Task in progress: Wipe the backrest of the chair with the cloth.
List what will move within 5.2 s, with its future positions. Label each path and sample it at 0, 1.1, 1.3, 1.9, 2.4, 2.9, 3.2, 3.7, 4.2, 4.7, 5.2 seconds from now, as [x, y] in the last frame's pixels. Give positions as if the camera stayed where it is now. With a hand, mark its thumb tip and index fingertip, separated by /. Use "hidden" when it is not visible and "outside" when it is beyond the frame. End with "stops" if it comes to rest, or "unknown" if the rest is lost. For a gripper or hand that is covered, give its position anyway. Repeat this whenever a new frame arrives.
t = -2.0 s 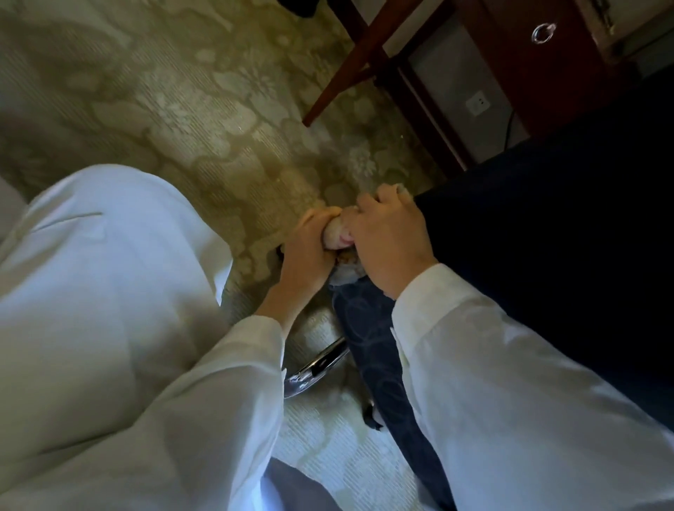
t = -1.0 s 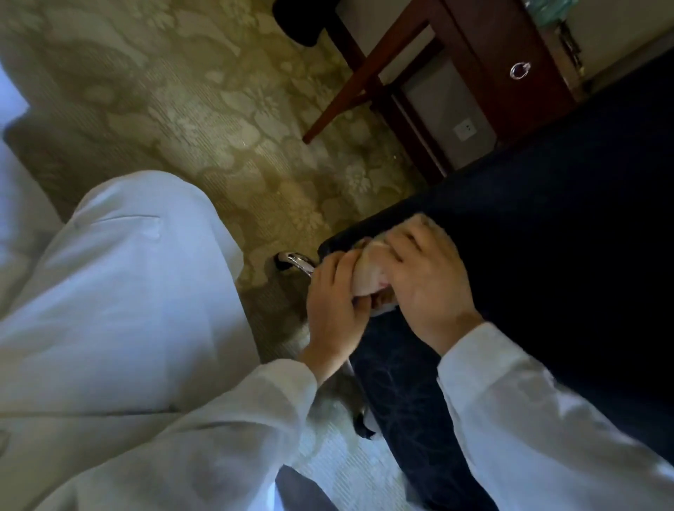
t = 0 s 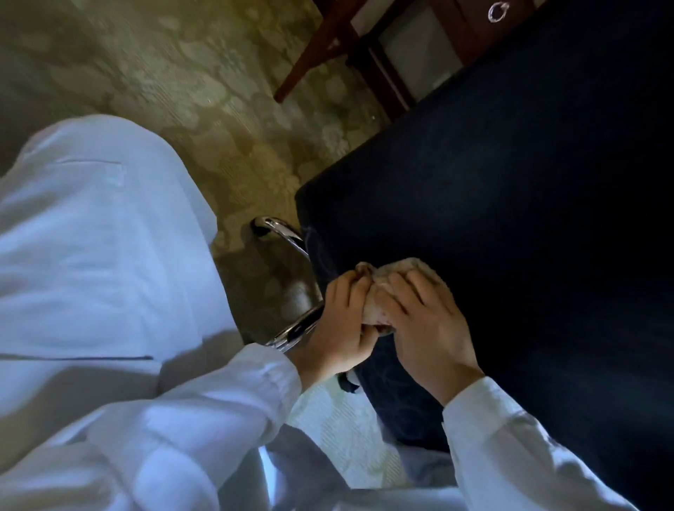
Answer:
small beige and pink cloth: [383, 292] [335, 281] [347, 323] [313, 188] [325, 240] [346, 338] [329, 238] [321, 165] [327, 186] [382, 325] [392, 352]
left hand: [372, 321]/[370, 281] [340, 301]/[333, 272] [347, 337]/[345, 312] [314, 204]/[312, 187] [336, 262]/[324, 233] [358, 365]/[346, 319] [333, 261]/[329, 227] [316, 177]/[322, 165] [327, 206]/[324, 188] [380, 346]/[373, 301] [388, 363]/[386, 324]
right hand: [396, 318]/[384, 290] [345, 308]/[339, 281] [350, 351]/[345, 327] [324, 199]/[321, 173] [335, 234]/[330, 227] [352, 387]/[354, 349] [344, 267]/[339, 232] [328, 159]/[325, 146] [333, 184]/[331, 164] [389, 349]/[387, 327] [407, 366]/[398, 358]

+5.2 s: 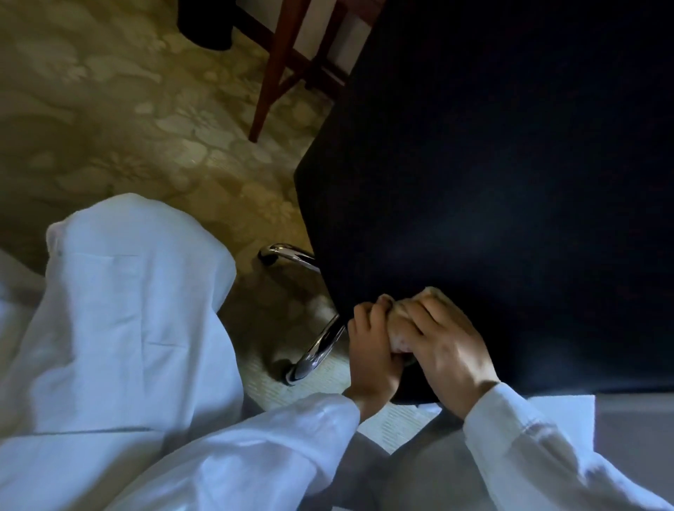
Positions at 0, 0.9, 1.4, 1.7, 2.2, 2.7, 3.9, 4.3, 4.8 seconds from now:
small beige and pink cloth: [399, 325] [324, 228] [330, 278] [332, 276] [313, 248] [315, 250] [321, 310] [305, 268] [311, 265]
left hand: [400, 337]/[389, 301] [331, 242]/[324, 225] [341, 294]/[329, 266] [339, 290]/[332, 267] [319, 262]/[314, 240] [319, 263]/[315, 238] [319, 323]/[316, 296] [312, 280]/[305, 267] [313, 279]/[307, 261]
right hand: [413, 331]/[403, 327] [334, 242]/[329, 217] [337, 284]/[330, 263] [341, 291]/[331, 265] [322, 259]/[314, 229] [325, 252]/[316, 232] [324, 312]/[321, 299] [304, 259]/[307, 250] [308, 258]/[311, 249]

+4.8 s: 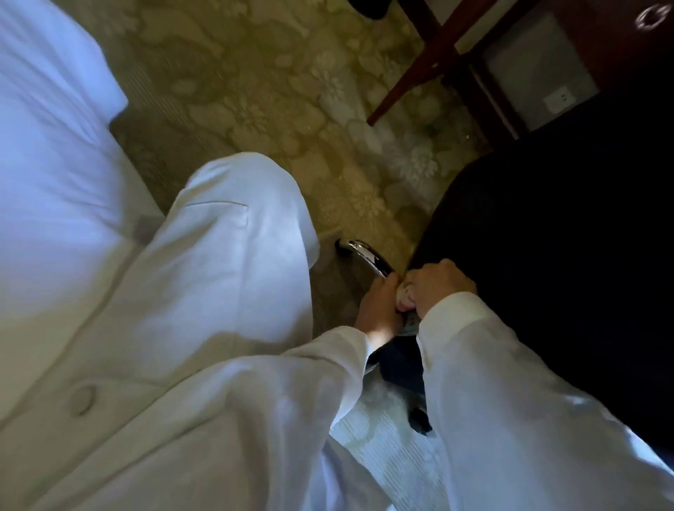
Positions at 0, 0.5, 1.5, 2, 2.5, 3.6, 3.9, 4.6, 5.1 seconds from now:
small beige and pink cloth: [405, 298] [420, 382] [401, 323] [412, 410] [445, 473] [509, 377] [523, 407] outside [585, 441]
black leather swivel chair: [563, 242] [563, 242] [563, 242] outside outside outside outside outside outside
left hand: [400, 311]/[400, 289] [416, 385]/[416, 350] [403, 329]/[402, 317] [413, 409]/[424, 359] [430, 476]/[453, 429] [476, 351]/[530, 339] [476, 386]/[532, 373] outside/[650, 510] [521, 418]/[611, 404]
right hand: [410, 295]/[413, 283] [443, 449]/[448, 429] [409, 330]/[414, 310] [411, 455]/[425, 438] outside/[462, 485] [530, 426]/[546, 390] [537, 447]/[558, 426] outside [572, 485]/[641, 471]

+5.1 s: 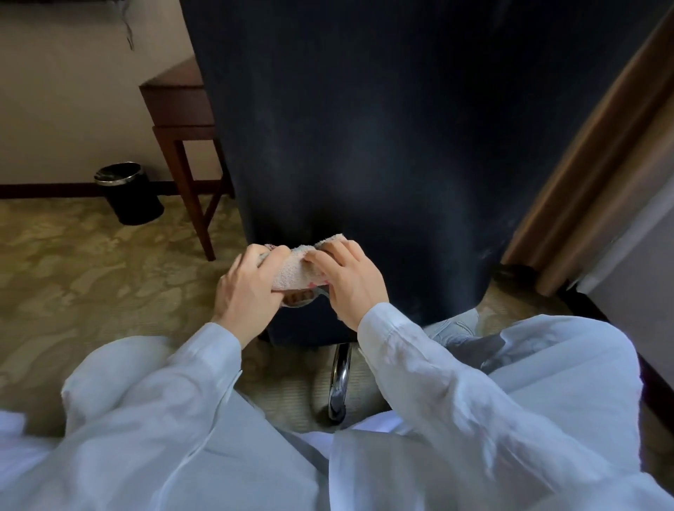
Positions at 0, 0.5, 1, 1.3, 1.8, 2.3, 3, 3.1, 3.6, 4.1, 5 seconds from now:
small beige and pink cloth: [297, 271] [332, 264] [225, 218] [256, 225] [393, 243] [504, 212] [550, 92] [548, 100] [481, 222] [544, 73] [458, 273]
black leather swivel chair: [390, 158] [390, 158] [390, 158] [404, 139] [424, 194] [443, 172] [469, 153] stops
left hand: [280, 292]/[283, 251] [315, 278]/[314, 240] [225, 232]/[224, 192] [258, 235]/[260, 198] [380, 247]/[390, 213] [488, 219]/[497, 191] [526, 102]/[542, 69] [519, 107]/[538, 77] [466, 202]/[478, 201] [512, 74]/[534, 41] [438, 270]/[456, 256]
right hand: [325, 288]/[309, 257] [362, 272]/[341, 243] [252, 254]/[234, 212] [288, 257]/[269, 213] [425, 249]/[412, 224] [551, 217]/[531, 185] [592, 79]/[580, 66] [588, 94]/[578, 79] [500, 246]/[500, 237] [598, 65]/[589, 51] [470, 304]/[467, 290]

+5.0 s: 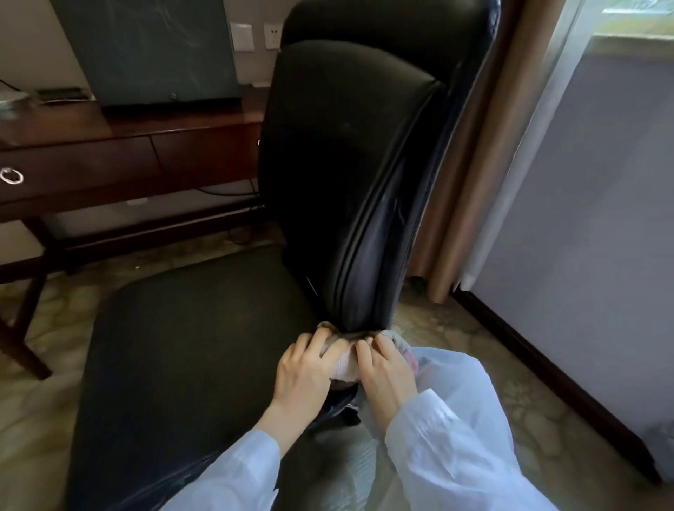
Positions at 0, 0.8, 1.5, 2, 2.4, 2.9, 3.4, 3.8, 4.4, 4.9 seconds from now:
small beige and pink cloth: [353, 356] [374, 196] [354, 358] [347, 141] [356, 218] [338, 345] [361, 153] [348, 266] [380, 273] [402, 206]
left hand: [328, 362]/[345, 339] [354, 197]/[364, 163] [329, 369]/[346, 343] [320, 144]/[321, 95] [317, 244]/[330, 200] [305, 369]/[325, 331] [320, 162]/[326, 123] [314, 277]/[327, 242] [343, 288]/[357, 247] [355, 216]/[379, 175]
right hand: [374, 388]/[367, 373] [415, 180]/[403, 185] [372, 375]/[368, 371] [413, 122]/[395, 90] [405, 204]/[395, 196] [376, 341]/[367, 346] [427, 156]/[410, 127] [389, 268]/[377, 259] [443, 275]/[417, 253] [432, 217]/[430, 179]

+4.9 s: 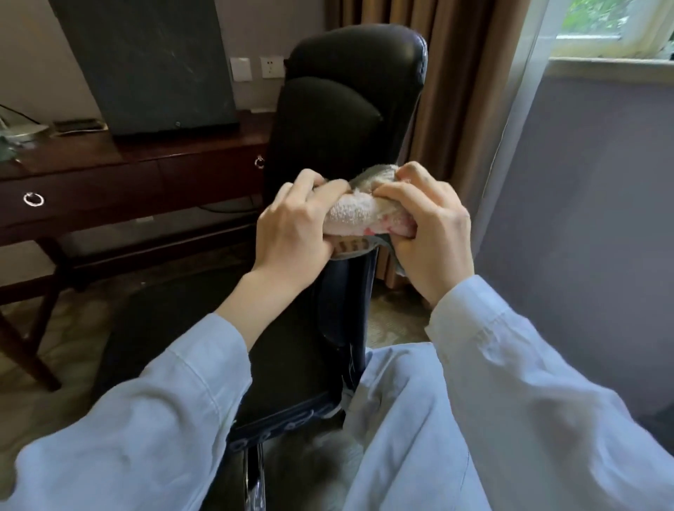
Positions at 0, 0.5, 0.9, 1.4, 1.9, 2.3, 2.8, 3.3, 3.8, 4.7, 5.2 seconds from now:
small beige and pink cloth: [362, 212] [344, 350] [372, 175] [361, 272] [329, 370] [302, 290] [317, 368] [324, 304] [334, 367] [331, 299] [341, 348]
left hand: [326, 222]/[343, 187] [308, 368]/[328, 336] [321, 186]/[342, 150] [320, 281]/[336, 255] [301, 391]/[313, 360] [274, 298]/[283, 272] [288, 384]/[302, 359] [297, 307]/[307, 290] [309, 381]/[320, 360] [300, 308]/[314, 287] [311, 362]/[327, 342]
right hand: [387, 220]/[382, 189] [359, 357]/[351, 342] [421, 193]/[400, 148] [397, 289]/[378, 256] [346, 370]/[338, 352] [334, 288]/[323, 278] [339, 385]/[327, 361] [350, 298]/[346, 291] [343, 387]/[343, 376] [360, 291]/[349, 287] [363, 355]/[356, 350]

